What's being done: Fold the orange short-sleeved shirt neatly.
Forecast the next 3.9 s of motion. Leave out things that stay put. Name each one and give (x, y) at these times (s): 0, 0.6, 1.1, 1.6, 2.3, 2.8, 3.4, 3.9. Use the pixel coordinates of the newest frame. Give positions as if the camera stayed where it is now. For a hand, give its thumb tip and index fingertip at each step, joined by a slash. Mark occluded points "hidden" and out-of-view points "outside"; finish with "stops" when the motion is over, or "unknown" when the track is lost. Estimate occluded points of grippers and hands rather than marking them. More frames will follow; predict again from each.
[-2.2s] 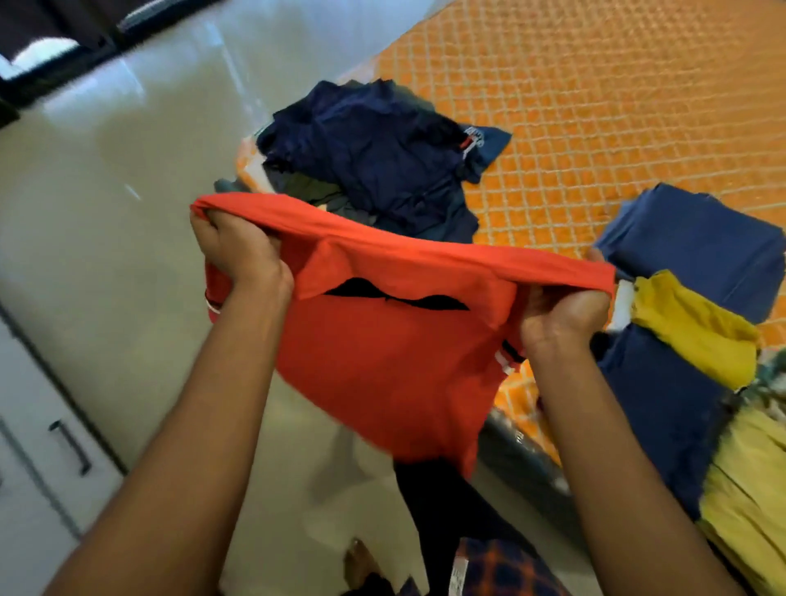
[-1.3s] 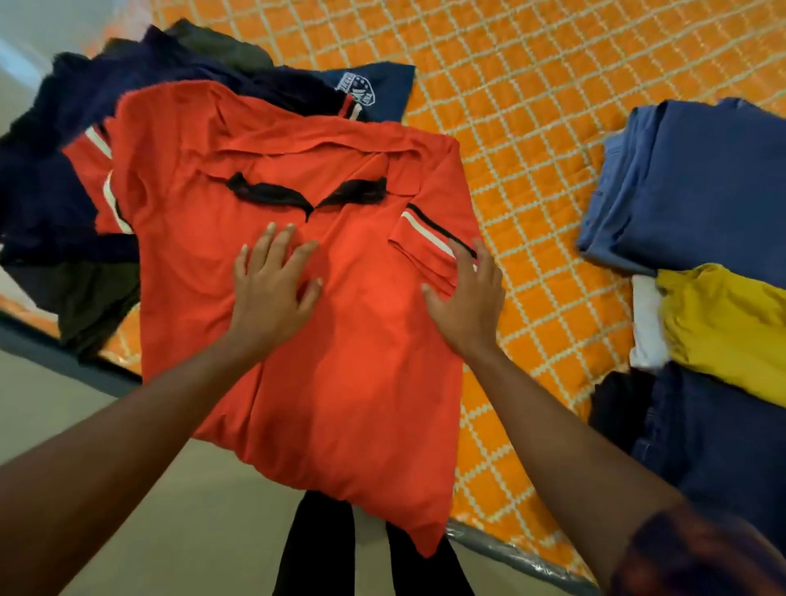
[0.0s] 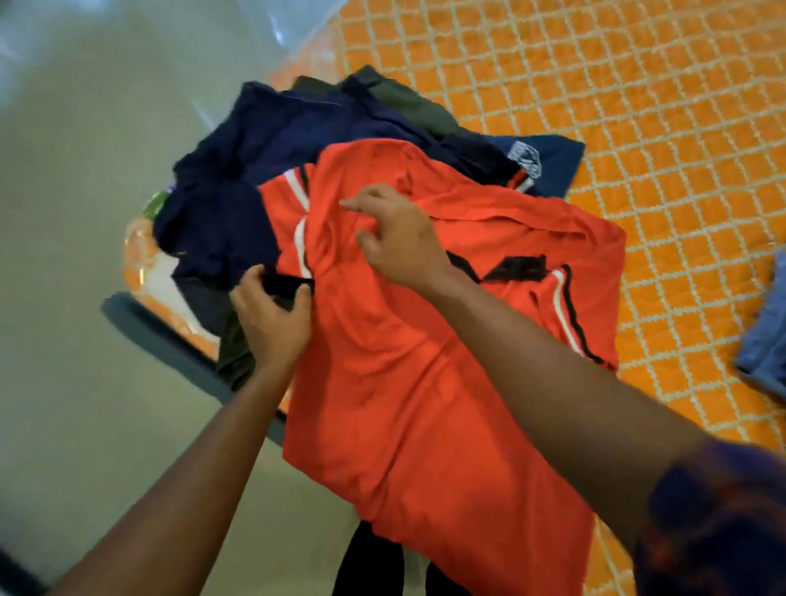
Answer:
orange short-sleeved polo shirt: (448, 362) (400, 356) (426, 363) (445, 370) (502, 421) (537, 412) (535, 412) (538, 478)
left hand: (303, 287)/(272, 273) (222, 247)/(234, 265) (360, 282)/(349, 262) (334, 386)/(317, 367) (471, 579)/(459, 519) outside (457, 523)/(420, 499) outside/(445, 593)
right hand: (367, 240)/(345, 210) (257, 160)/(267, 161) (391, 190)/(370, 200) (335, 232)/(310, 226) (582, 282)/(581, 268) (625, 319)/(617, 282) (558, 561)/(573, 587) outside

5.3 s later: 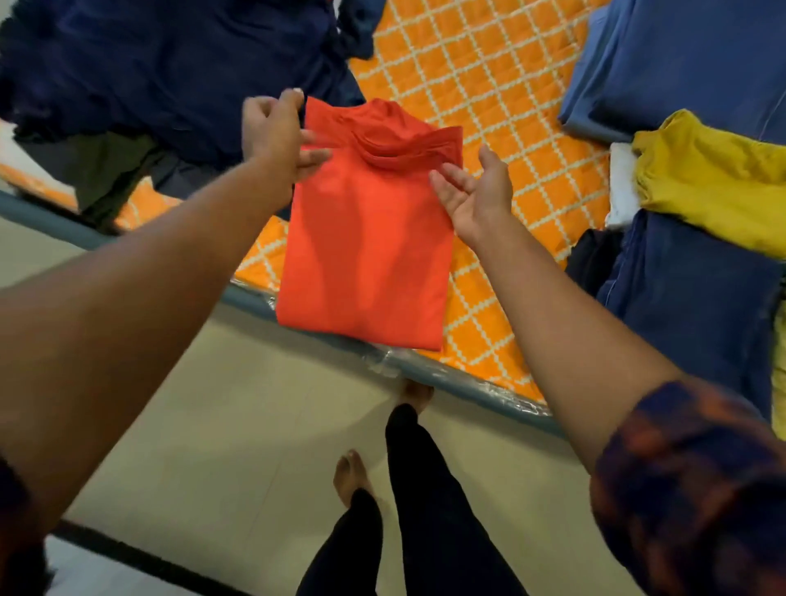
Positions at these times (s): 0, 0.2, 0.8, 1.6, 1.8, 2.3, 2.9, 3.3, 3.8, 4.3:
orange short-sleeved polo shirt: (372, 227) (380, 220) (378, 205) (387, 255) (378, 254) (381, 248) (729, 126) (694, 180) (713, 184) (713, 184)
left hand: (300, 96)/(294, 110) (339, 219)/(336, 206) (322, 278)/(347, 268) (331, 194)/(326, 171) (335, 243)/(289, 223) (337, 249)/(351, 237) (675, 119)/(689, 104) (671, 171)/(669, 159) (525, 160)/(535, 162) (195, 167)/(198, 115)
right hand: (471, 151)/(462, 158) (434, 234)/(439, 213) (423, 311)/(410, 299) (441, 202)/(457, 195) (401, 257)/(458, 245) (430, 245)/(438, 239) outside outside (610, 168)/(603, 159) (267, 142)/(280, 93)

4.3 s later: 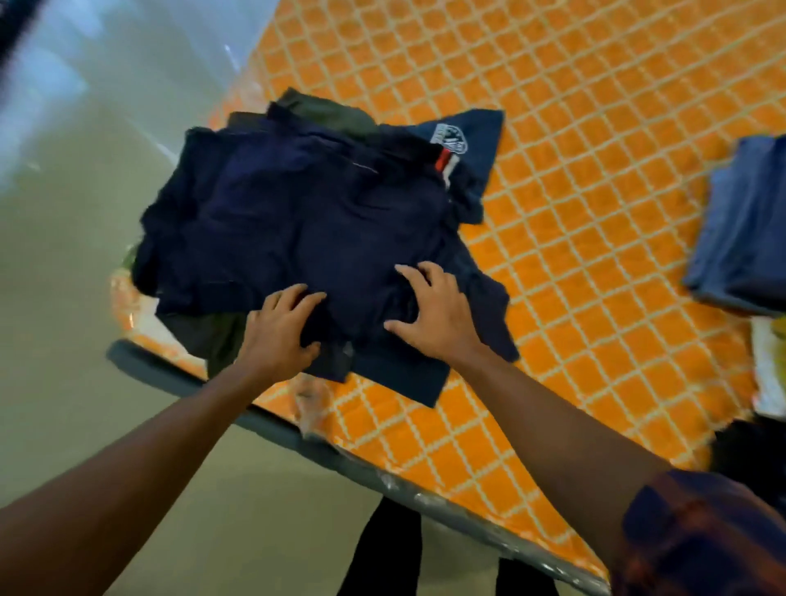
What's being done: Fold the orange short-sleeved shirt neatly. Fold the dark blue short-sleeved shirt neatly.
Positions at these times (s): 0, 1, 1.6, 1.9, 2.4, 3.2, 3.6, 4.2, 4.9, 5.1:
navy sleeveless shirt with orange seams: (325, 234) (357, 332) (408, 388) (421, 403) (454, 409) (488, 294) (514, 295) (531, 332) (533, 350) (533, 342)
left hand: (317, 347)/(320, 295) (422, 438)/(406, 417) (486, 505)/(478, 512) (538, 564)/(526, 544) (532, 328)/(513, 283) (567, 108)/(538, 70) (463, 329)/(449, 294) (417, 365)/(405, 352) (648, 514)/(604, 469) (624, 498)/(601, 449)
right hand: (387, 325)/(400, 274) (500, 427)/(479, 399) (600, 448)/(583, 431) (604, 474)/(648, 460) (618, 441)/(629, 433) (687, 173)/(723, 162) (571, 388)/(621, 380) (597, 479)/(602, 445) (646, 365)/(683, 353) (644, 345)/(654, 335)

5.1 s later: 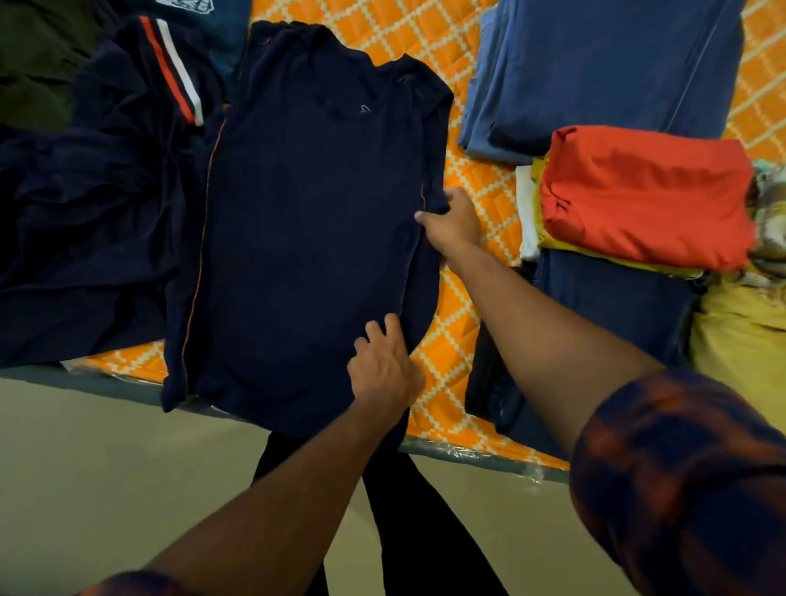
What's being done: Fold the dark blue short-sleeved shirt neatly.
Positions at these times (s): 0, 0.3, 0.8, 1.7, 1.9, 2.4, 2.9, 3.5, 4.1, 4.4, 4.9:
navy sleeveless shirt with orange seams: (313, 227) (297, 233) (226, 235) (221, 226) (239, 273) (237, 262) (272, 201) (272, 201) (310, 262) (314, 258) (341, 233)
left hand: (410, 360)/(390, 321) (339, 347)/(362, 328) (150, 351)/(172, 336) (164, 379)/(178, 364) (193, 440)/(204, 424) (206, 343)/(206, 338) (246, 194)/(248, 182) (233, 260)/(258, 269) (255, 190)/(266, 173) (303, 267)/(280, 224) (316, 229)/(318, 208)
right hand: (419, 211)/(431, 201) (411, 177)/(402, 175) (177, 83)/(218, 80) (238, 370)/(264, 337) (258, 427)/(288, 379) (274, 369)/(268, 358) (311, 177)/(304, 171) (318, 285)/(309, 289) (366, 221)/(365, 219) (337, 271)/(382, 248) (366, 238)/(384, 222)

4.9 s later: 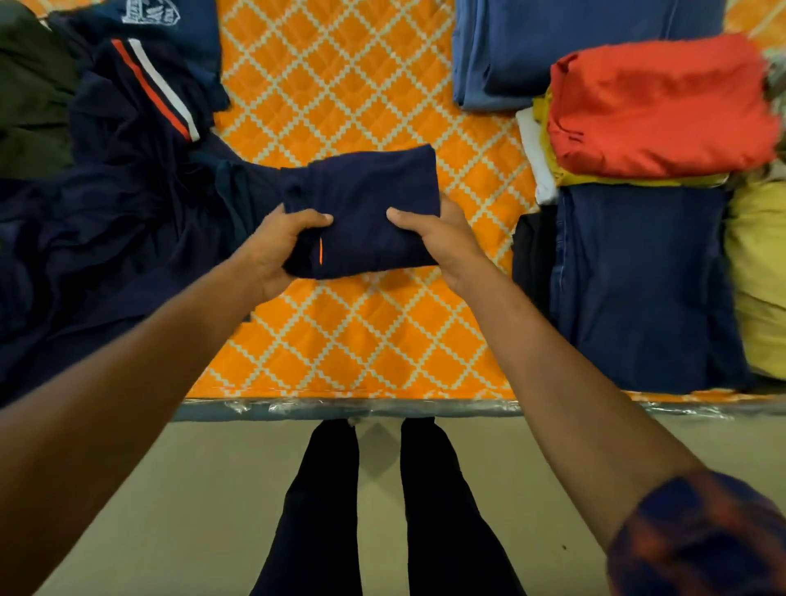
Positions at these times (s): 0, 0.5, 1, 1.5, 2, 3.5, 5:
navy sleeveless shirt with orange seams: (362, 213) (685, 68) (651, 110) (638, 111) stops
navy polo shirt with red and white striped cuffs: (111, 240) (111, 240) (111, 240) (111, 240) (154, 273) (238, 313) (240, 290)
left hand: (335, 215)/(331, 195) (666, 85)/(657, 62) (581, 126)/(592, 120) (179, 265)/(181, 246) (76, 309)/(80, 306) (86, 222)/(81, 227) (53, 257)/(43, 170)
right hand: (386, 213)/(398, 195) (757, 62)/(765, 51) (731, 119)/(769, 93) (260, 274)/(245, 248) (166, 270)/(160, 255) (190, 211)/(182, 177) (97, 253)/(89, 259)

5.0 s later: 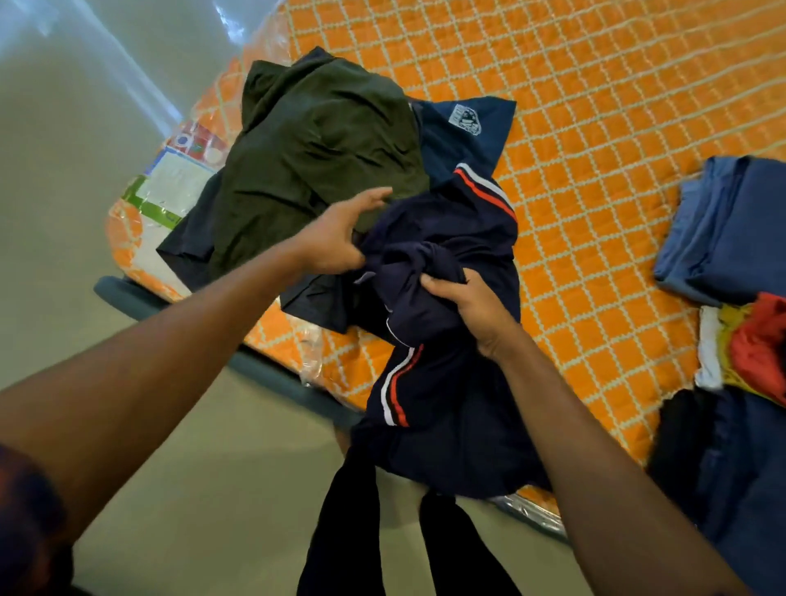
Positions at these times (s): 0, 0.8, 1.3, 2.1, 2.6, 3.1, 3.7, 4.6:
navy polo shirt with red and white striped cuffs: (442, 338) (486, 359) (302, 534) outside outside outside (408, 275) (409, 255)
left hand: (366, 261)/(390, 202) (424, 280)/(403, 298) outside outside outside (118, 529)/(117, 428) (409, 251)/(392, 203) (465, 147)/(480, 120)
right hand: (421, 280)/(411, 280) (547, 291)/(537, 267) (364, 429)/(322, 416) outside outside outside (526, 256)/(539, 234) (501, 232)/(495, 219)

